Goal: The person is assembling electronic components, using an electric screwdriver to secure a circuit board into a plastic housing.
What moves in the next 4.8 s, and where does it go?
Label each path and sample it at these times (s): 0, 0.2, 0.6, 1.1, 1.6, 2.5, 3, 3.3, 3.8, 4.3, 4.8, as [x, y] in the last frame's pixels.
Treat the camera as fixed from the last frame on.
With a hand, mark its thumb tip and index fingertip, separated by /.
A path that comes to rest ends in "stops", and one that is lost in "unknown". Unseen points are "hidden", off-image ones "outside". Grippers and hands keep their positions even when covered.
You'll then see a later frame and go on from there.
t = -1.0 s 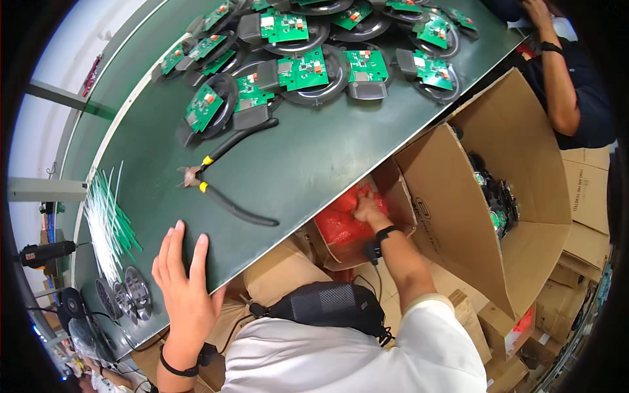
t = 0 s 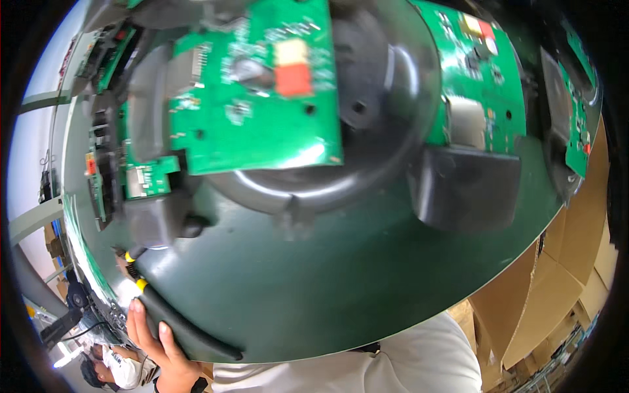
circuit board stack in red bubble wrap: hidden hidden hidden hidden hidden hidden [421, 264] [474, 301] [179, 362] [177, 347] [140, 357]
loose red bubble wrap: hidden hidden hidden hidden hidden hidden [286, 387] [286, 387] [286, 387] [388, 250] [268, 336]
left hand: [194, 331]/[157, 320] [184, 324]/[157, 320] [189, 326]/[154, 319] [181, 327]/[154, 321] [183, 325]/[156, 317] [203, 327]/[191, 300] [221, 327]/[182, 307] [224, 368]/[161, 356] [172, 363]/[133, 326] [141, 344]/[137, 311] [119, 346]/[126, 331]
right hand: [345, 262]/[350, 244] [353, 278]/[360, 261] [360, 291]/[369, 276] [374, 300]/[383, 286] [387, 310]/[398, 297] [370, 174]/[373, 151] [458, 281]/[456, 265] [472, 354]/[507, 299] [404, 302]/[420, 245] [411, 223]/[415, 209] [221, 381]/outside

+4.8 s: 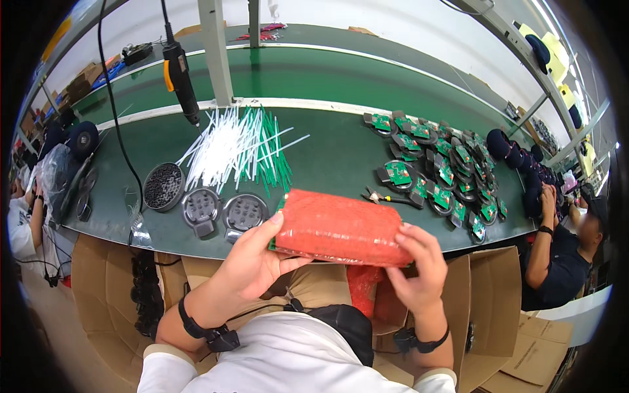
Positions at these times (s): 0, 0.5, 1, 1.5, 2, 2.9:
circuit board stack in red bubble wrap: [341, 229] [347, 212] stops
black and yellow cutting pliers: [382, 199] [382, 199] [382, 199] [471, 186] [422, 241] [408, 233]
left hand: [278, 215]/[303, 215] [348, 239]/[351, 218] [352, 236]/[354, 218] [363, 232]/[354, 216] unknown
right hand: [387, 261]/[400, 235] [416, 203]/[414, 185] [403, 225]/[406, 206] [483, 208]/[467, 209] [433, 251]/[443, 254] [414, 253]/[437, 245]

